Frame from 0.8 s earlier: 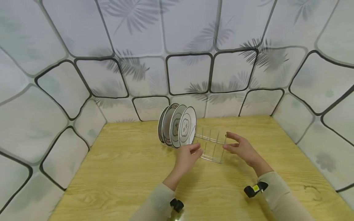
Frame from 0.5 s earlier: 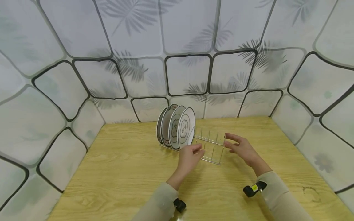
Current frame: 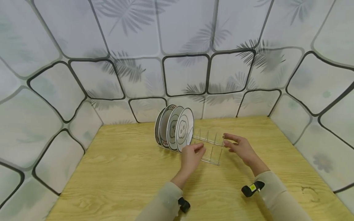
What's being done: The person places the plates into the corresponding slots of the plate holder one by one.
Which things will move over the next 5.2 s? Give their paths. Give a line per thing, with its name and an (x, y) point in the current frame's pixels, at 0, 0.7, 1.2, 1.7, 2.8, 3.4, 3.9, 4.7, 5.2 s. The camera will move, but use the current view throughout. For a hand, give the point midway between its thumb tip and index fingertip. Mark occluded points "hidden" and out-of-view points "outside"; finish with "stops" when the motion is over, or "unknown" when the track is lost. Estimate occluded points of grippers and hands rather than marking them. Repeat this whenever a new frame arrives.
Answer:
wire plate rack with plates: (190, 144) (188, 145) (187, 146) (184, 147) (188, 148) (187, 149) (185, 150) (187, 153) (186, 155)
left hand: (205, 146) (203, 146) (200, 148) (196, 151) (190, 152) (183, 152) (179, 152) (179, 154) (178, 157)
right hand: (224, 137) (222, 139) (221, 143) (219, 147) (216, 159) (207, 165) (201, 169) (201, 173) (202, 177)

